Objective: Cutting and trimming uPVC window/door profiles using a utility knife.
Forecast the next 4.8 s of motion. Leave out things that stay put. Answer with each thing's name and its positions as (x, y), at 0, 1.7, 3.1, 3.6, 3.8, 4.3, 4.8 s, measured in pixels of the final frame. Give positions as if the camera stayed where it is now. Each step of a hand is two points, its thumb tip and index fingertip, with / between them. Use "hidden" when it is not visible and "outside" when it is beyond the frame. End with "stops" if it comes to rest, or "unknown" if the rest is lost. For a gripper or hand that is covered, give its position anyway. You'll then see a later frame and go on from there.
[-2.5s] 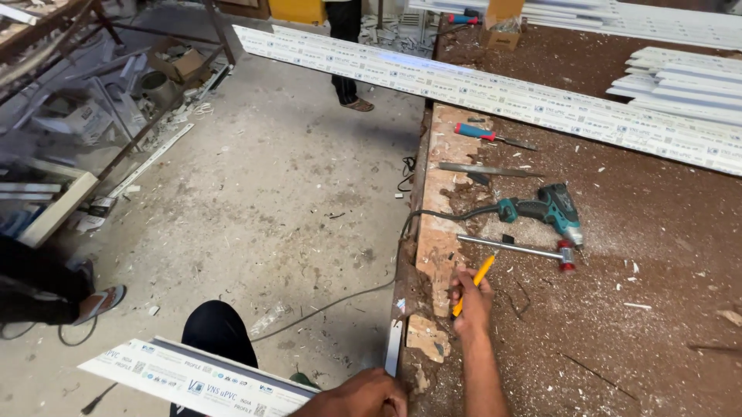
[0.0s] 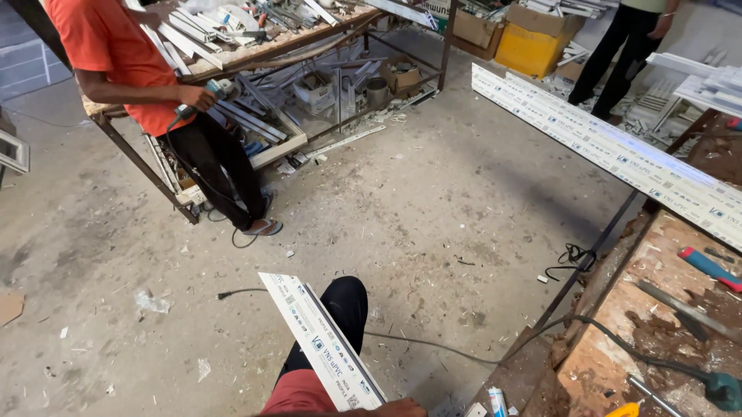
yellow utility knife: hidden hidden outside outside outside outside (598, 408)
long white printed uPVC profile: (328, 347) (382, 398) outside outside (369, 412) outside outside
left hand: outside (402, 345)/(399, 344) (374, 354)/(373, 346) (372, 353)/(371, 348) (385, 349)/(382, 347) (386, 357)/(384, 350) (387, 360)/(385, 359)

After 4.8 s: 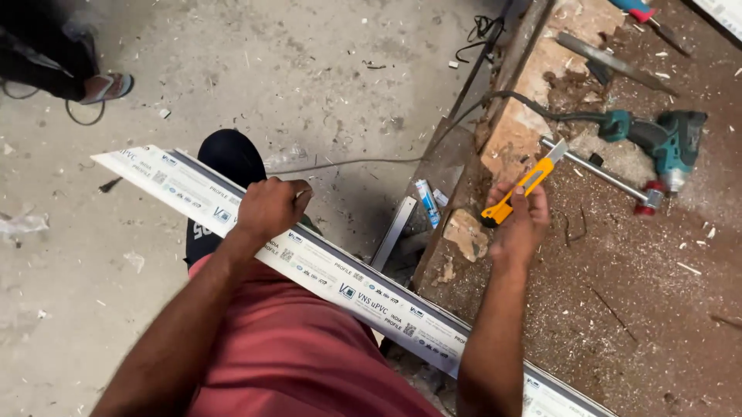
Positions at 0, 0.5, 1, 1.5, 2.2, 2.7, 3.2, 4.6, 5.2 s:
yellow utility knife: (523, 186) (530, 198) (521, 192) (509, 191) (380, 264) (368, 264) (358, 255) (368, 258) (386, 265)
long white printed uPVC profile: (400, 315) (414, 326) (435, 335) (435, 335) (406, 333) (404, 329) (404, 323) (406, 329) (415, 326)
left hand: (311, 195)/(310, 193) (286, 191)/(289, 186) (299, 214)/(298, 210) (353, 248)/(354, 243) (312, 219)/(307, 219) (337, 233)/(336, 230) (343, 216)/(336, 218) stops
right hand: (522, 190)/(525, 180) (528, 201)/(528, 194) (520, 195)/(519, 191) (504, 190)/(504, 183) (382, 273)/(371, 251) (381, 277)/(365, 252) (385, 275)/(357, 249) (387, 275)/(358, 250) (402, 282)/(377, 259)

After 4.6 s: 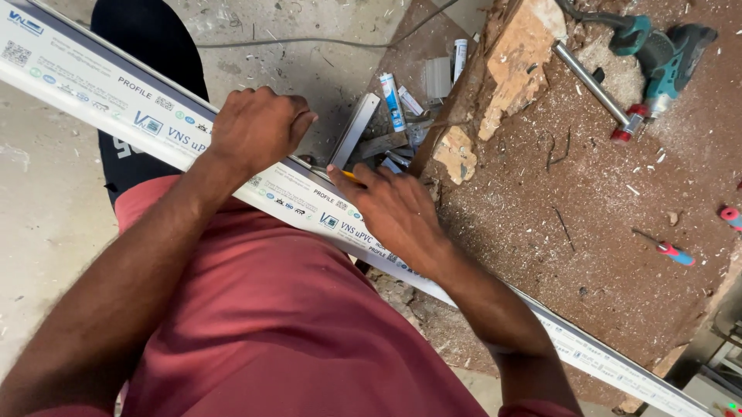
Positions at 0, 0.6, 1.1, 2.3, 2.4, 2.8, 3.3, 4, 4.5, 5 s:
yellow utility knife: (349, 175) (370, 184) (385, 196) (371, 183) (372, 183) (379, 186) (391, 192) (404, 201) (432, 215) (433, 221)
long white printed uPVC profile: (388, 253) (398, 250) (398, 249) (398, 253) (398, 253) (399, 253) (401, 251) (404, 251) (408, 249) (416, 249)
left hand: (314, 118)/(301, 119) (319, 119)/(306, 119) (321, 120)/(309, 118) (320, 120)/(309, 119) (320, 120)/(308, 120) (321, 120)/(310, 121) (323, 118)/(311, 119) (322, 115)/(307, 118) (321, 116)/(306, 115) (363, 172)/(366, 166)
right hand: (372, 197)/(336, 165) (388, 204)/(358, 176) (408, 214)/(376, 188) (389, 198)/(360, 177) (392, 200)/(362, 178) (400, 200)/(366, 181) (409, 207)/(378, 187) (421, 214)/(392, 196) (440, 217)/(413, 210) (439, 232)/(428, 220)

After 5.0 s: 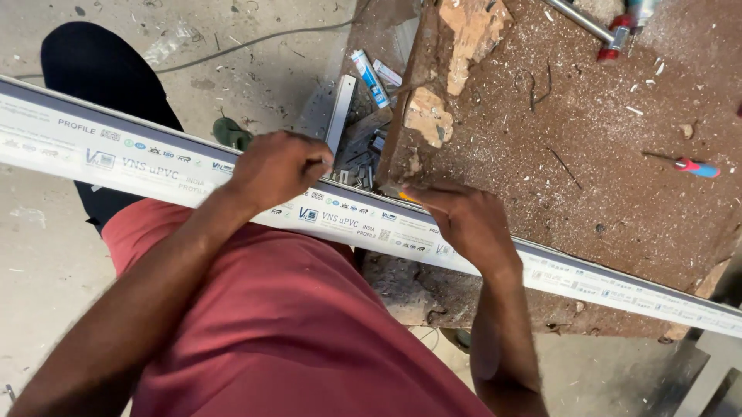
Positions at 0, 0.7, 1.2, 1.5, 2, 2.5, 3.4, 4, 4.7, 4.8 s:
yellow utility knife: (408, 196) (445, 188) (470, 217) (464, 208) (468, 206) (475, 205) (481, 209) (481, 209) (475, 205) (476, 205)
long white printed uPVC profile: (400, 228) (420, 234) (440, 233) (438, 232) (434, 228) (444, 228) (441, 236) (440, 237) (429, 232) (425, 236)
left hand: (325, 164)/(328, 157) (349, 183)/(355, 178) (399, 207)/(406, 203) (422, 158)/(409, 155) (400, 197)/(395, 195) (412, 148)/(407, 139) (393, 183)/(390, 183) (390, 159)/(383, 160) (368, 189)/(367, 189) (363, 189)/(362, 189)
right hand: (417, 206)/(403, 196) (459, 207)/(443, 191) (464, 223)/(486, 202) (459, 213)/(479, 193) (462, 212)/(482, 194) (468, 212)/(487, 194) (474, 216)/(496, 199) (473, 215)/(496, 198) (468, 212)/(487, 196) (470, 214)/(487, 197)

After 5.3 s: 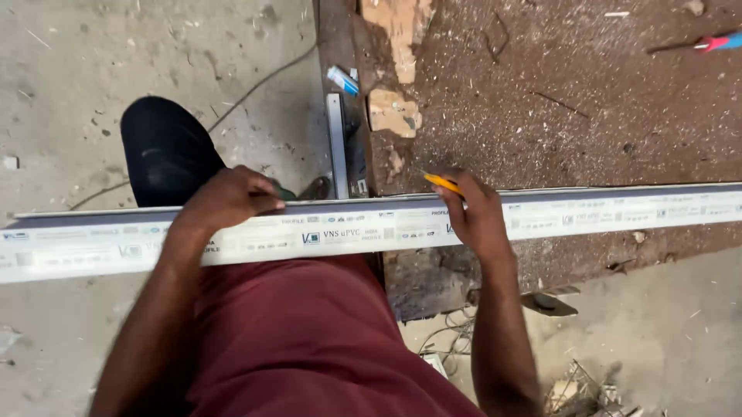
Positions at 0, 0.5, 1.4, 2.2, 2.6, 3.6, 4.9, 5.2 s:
yellow utility knife: (445, 185) (414, 162) (359, 153) (276, 154) (229, 157) (85, 145) (509, 205) (516, 204)
long white printed uPVC profile: (417, 224) (409, 218) (412, 222) (367, 224) (343, 226) (374, 231) (542, 217) (552, 214)
left hand: (281, 209)/(275, 204) (210, 184)/(208, 187) (206, 184)/(206, 185) (161, 172)/(165, 162) (201, 222)/(204, 216) (259, 252)/(258, 245) (342, 207)/(338, 208) (308, 196)/(307, 201)
right hand: (441, 192)/(442, 177) (402, 197)/(384, 184) (357, 188)/(334, 187) (271, 192)/(267, 193) (224, 194)/(219, 197) (59, 164)/(48, 162) (517, 191)/(540, 183) (524, 190)/(546, 186)

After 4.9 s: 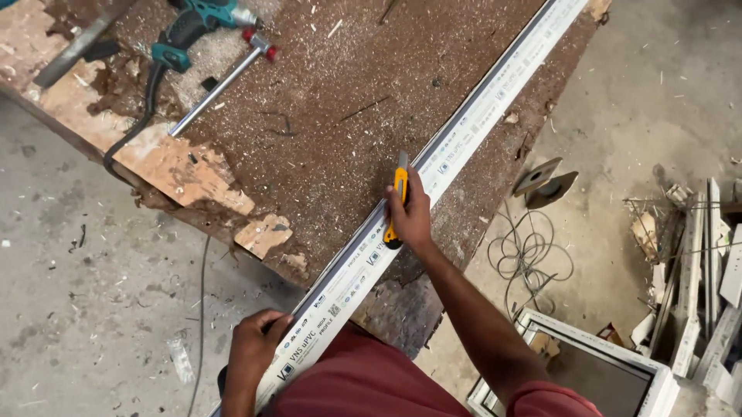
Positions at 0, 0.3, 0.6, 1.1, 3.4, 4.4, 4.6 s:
yellow utility knife: (398, 199) (403, 192) (401, 183) (358, 288) (519, 278) (609, 156) (608, 142)
long white printed uPVC profile: (427, 185) (435, 173) (431, 165) (362, 218) (435, 145) (489, 80) (504, 77)
left hand: (288, 317)/(289, 319) (263, 330)/(267, 332) (272, 336)/(268, 333) (225, 370)/(202, 333) (391, 259)/(375, 245) (462, 151)/(456, 153) (489, 135)/(483, 135)
right hand: (390, 187)/(402, 163) (397, 179)/(411, 158) (395, 172)/(412, 150) (360, 271)/(366, 255) (512, 266)/(511, 265) (602, 149)/(603, 146) (603, 131)/(603, 128)

